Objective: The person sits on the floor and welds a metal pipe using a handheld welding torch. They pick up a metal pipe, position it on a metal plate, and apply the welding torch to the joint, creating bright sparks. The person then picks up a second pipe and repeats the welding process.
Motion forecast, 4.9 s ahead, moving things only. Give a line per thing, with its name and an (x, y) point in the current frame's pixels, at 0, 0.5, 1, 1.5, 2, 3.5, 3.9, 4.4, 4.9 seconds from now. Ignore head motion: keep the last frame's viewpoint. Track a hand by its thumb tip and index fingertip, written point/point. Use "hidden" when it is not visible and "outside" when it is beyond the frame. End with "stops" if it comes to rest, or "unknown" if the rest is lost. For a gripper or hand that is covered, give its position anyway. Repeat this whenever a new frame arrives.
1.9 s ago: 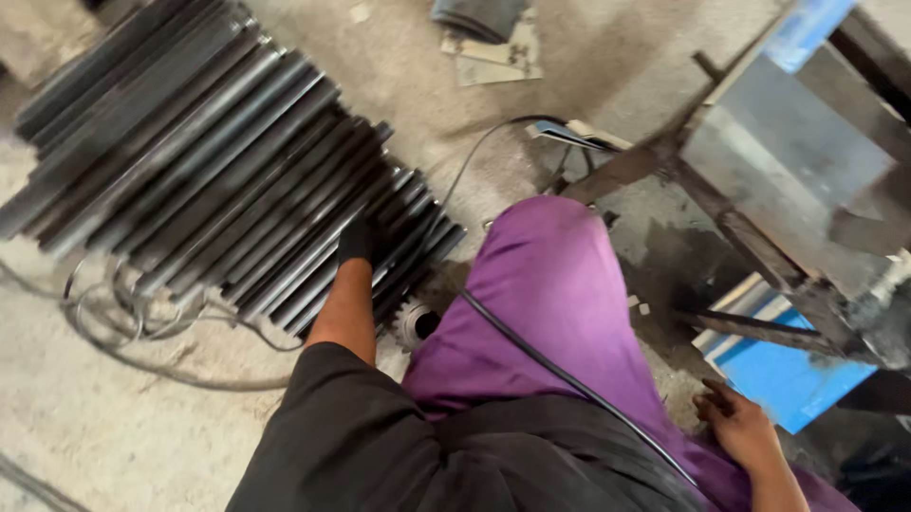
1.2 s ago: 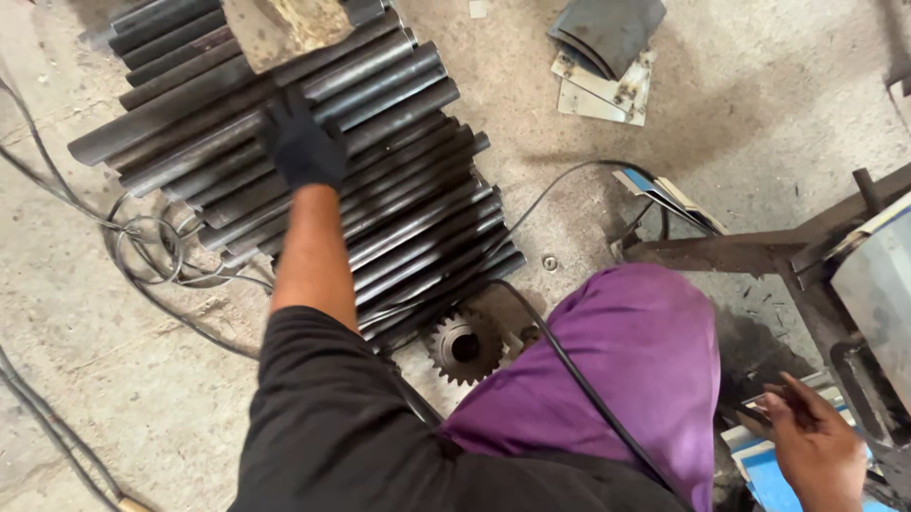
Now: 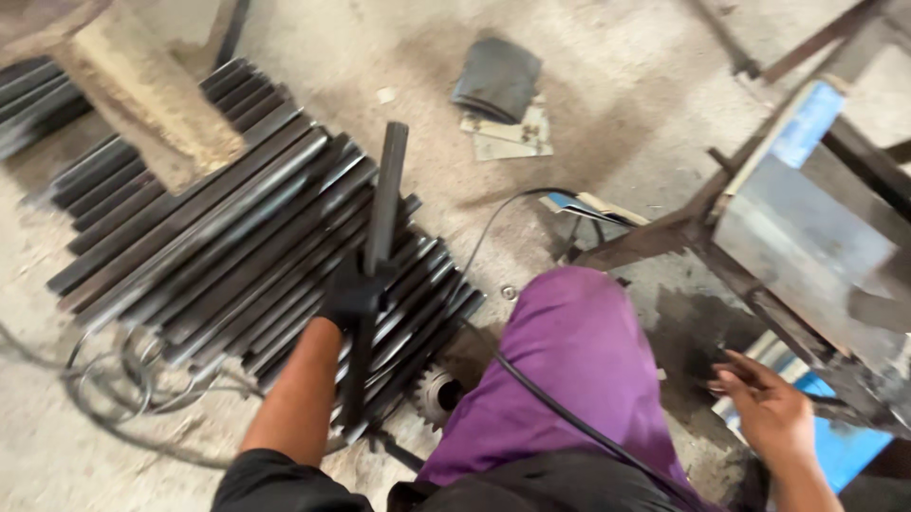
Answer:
dark steel pipe: (374, 270) (447, 171) (516, 65) (578, 80) (621, 85) (756, 148) (741, 139) (702, 47) (708, 57)
welding electrode holder with rod and cable: hidden hidden hidden outside outside (788, 335) (851, 369) outside outside
left hand: (386, 265)/(371, 248) (448, 210)/(448, 204) (528, 138)/(533, 123) (574, 162)/(584, 139) (616, 158)/(627, 134) (652, 190)/(677, 166) (647, 186)/(667, 164) (670, 145)/(675, 114) (691, 153)/(696, 121)
right hand: (727, 379)/(729, 358) (815, 486)/(822, 464) unknown

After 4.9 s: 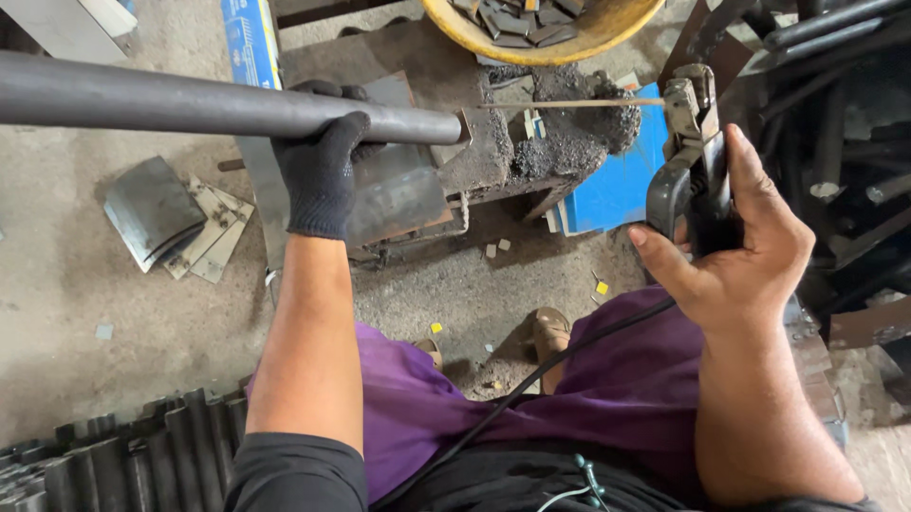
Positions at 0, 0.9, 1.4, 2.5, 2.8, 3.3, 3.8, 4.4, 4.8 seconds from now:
dark steel pipe: (221, 108) (246, 94) (242, 94) (244, 91) (246, 86) stops
welding electrode holder with rod and cable: (697, 164) (693, 160) (687, 154) (666, 161) (650, 170) (644, 176) (648, 176) (639, 175) (668, 163)
left hand: (363, 121)/(331, 92) (373, 113)/(343, 86) (374, 112)/(343, 88) (376, 108)/(343, 81) (377, 105)/(350, 77) (375, 99)/(344, 71) stops
right hand: (635, 228)/(733, 127) (633, 228)/(726, 133) (628, 228)/(721, 130) (605, 234)/(701, 135) (596, 237)/(678, 135) (588, 243)/(672, 141) (589, 241)/(678, 142) (593, 243)/(673, 145) (608, 242)/(708, 131)

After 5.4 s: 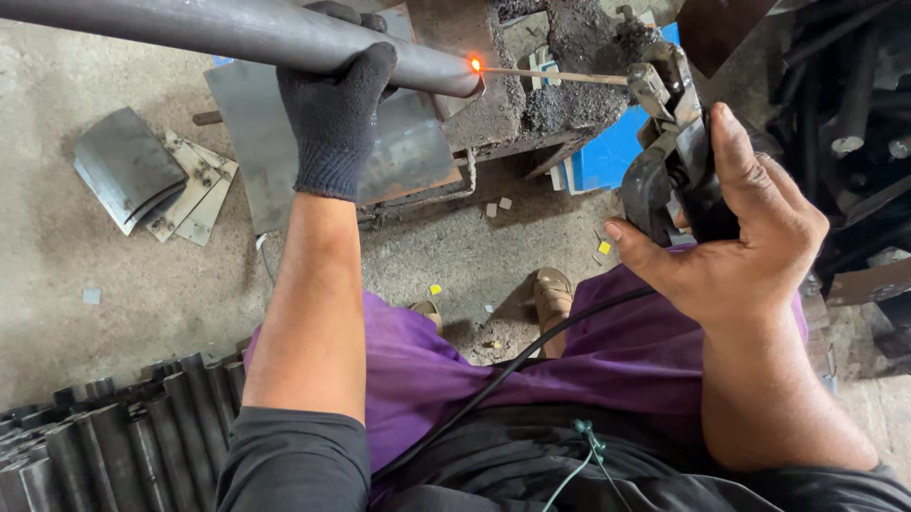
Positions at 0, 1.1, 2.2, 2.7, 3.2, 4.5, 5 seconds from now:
dark steel pipe: (242, 27) (254, 26) (336, 28) (373, 2) (391, 2) (411, 29) hidden
welding electrode holder with rod and cable: (678, 145) (689, 138) (858, 157) (657, 252) (578, 253) (593, 242) (640, 213)
left hand: (388, 53)/(351, 26) (394, 47)/(365, 24) (420, 45)/(395, 18) (399, 9)/outside outside outside unknown
right hand: (609, 219)/(719, 106) (622, 221)/(733, 103) (796, 205)/(898, 126) (614, 291)/(688, 217) (557, 290)/(581, 222) (564, 270)/(598, 203) (594, 251)/(643, 170)

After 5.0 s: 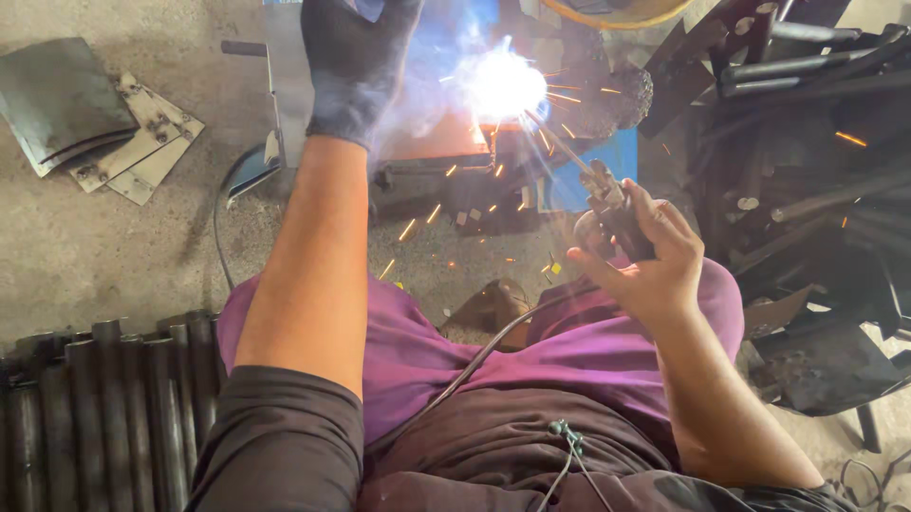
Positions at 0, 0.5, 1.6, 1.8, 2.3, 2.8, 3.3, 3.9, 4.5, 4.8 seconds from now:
welding electrode holder with rod and cable: (615, 216) (765, 189) (587, 204) (570, 201) (576, 186) (573, 187) (553, 197) (566, 194) (558, 194) (559, 194)
curved grey metal plate: (401, 94) (401, 94) (450, 7) (447, 9) (433, 5) (439, 15) (431, 16) (425, 20) (433, 20) (435, 19)
right hand: (573, 248)/(621, 180) (721, 229)/(757, 182) (529, 233)/(581, 178) (513, 227)/(559, 172) (514, 212)/(561, 159) (512, 213)/(560, 159) (503, 225)/(541, 168) (505, 223)/(552, 169) (500, 223)/(543, 166) (497, 222)/(541, 164)

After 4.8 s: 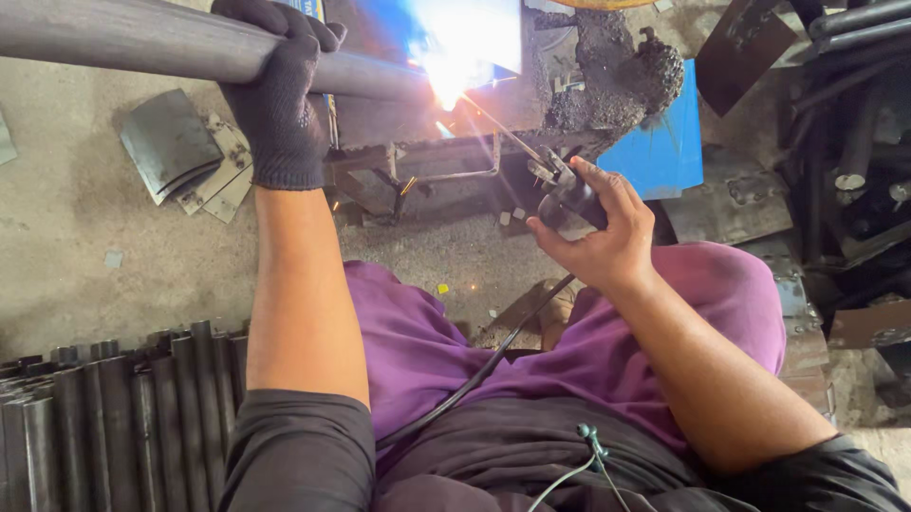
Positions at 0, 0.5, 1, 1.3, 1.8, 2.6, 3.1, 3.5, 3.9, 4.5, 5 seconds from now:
dark steel pipe: (214, 46) (202, 44) (192, 43) (159, 72) (272, 148) (468, 258) (477, 267) (480, 259) (494, 253) (495, 248) (499, 247)
welding electrode holder with rod and cable: (572, 192) (653, 165) (770, 313) (761, 331) (773, 334) (804, 341) stops
curved grey metal plate: (444, 26) (435, 19) (453, 23) (443, 34) (571, 208) (456, 225) (459, 232) (462, 226) (474, 237) (479, 234) (483, 227)
left hand: (312, 31)/(274, 18) (305, 31)/(262, 15) (277, 56)/outside (224, 35)/(174, 21) (366, 154)/(333, 124) (475, 268)/(480, 273) (482, 275)/(483, 281) (484, 268)/(490, 272) (510, 303)/(507, 291) (521, 282)/(489, 273) (526, 293)/(499, 277)
right hand: (536, 220)/(577, 157) (614, 183)/(665, 131) (794, 305)/(756, 299) (764, 321)/(766, 333) (832, 129)/(844, 105) (620, 176)/(639, 133) (614, 169)/(627, 133) (612, 170)/(625, 136) (605, 168)/(619, 132) (594, 180)/(606, 139) (593, 175)/(607, 137)

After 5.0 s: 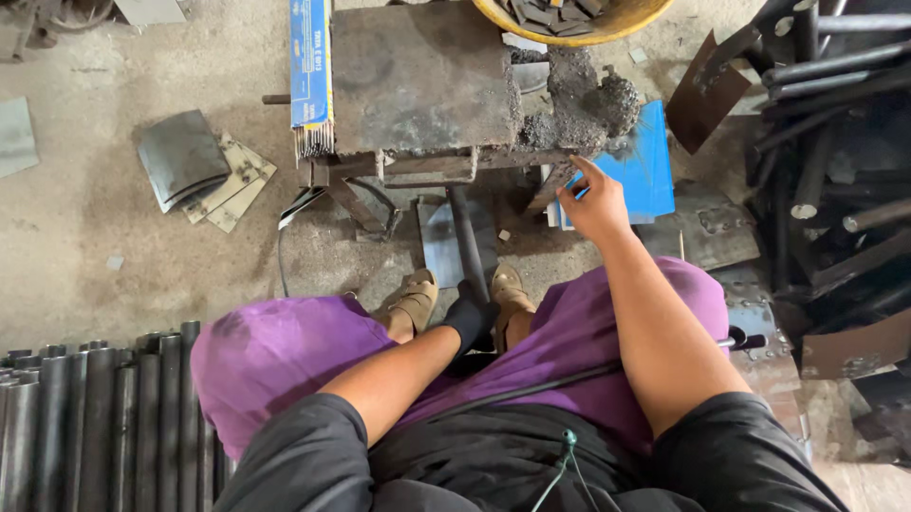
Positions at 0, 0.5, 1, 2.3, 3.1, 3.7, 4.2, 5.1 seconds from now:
dark steel pipe: (470, 259) (440, 244) (452, 245) (444, 246) (444, 246) (444, 246) (447, 249) (453, 244)
curved grey metal plate: (455, 239) (435, 231) (437, 236) (439, 241) (439, 241) (439, 241) (439, 230) (442, 228)
left hand: (496, 305)/(472, 289) (461, 271)/(454, 269) (481, 285)/(470, 275) (429, 211)/(378, 184) (482, 339)/(508, 312) (407, 250)/(387, 197) (462, 307)/(490, 273) (464, 299)/(482, 291)
right hand: (560, 191)/(574, 156) (561, 199)/(573, 164) (568, 203)/(580, 171) (562, 212)/(570, 180) (563, 214)/(570, 183) (577, 214)/(587, 184) (582, 215)/(591, 186) (590, 215)/(599, 187)

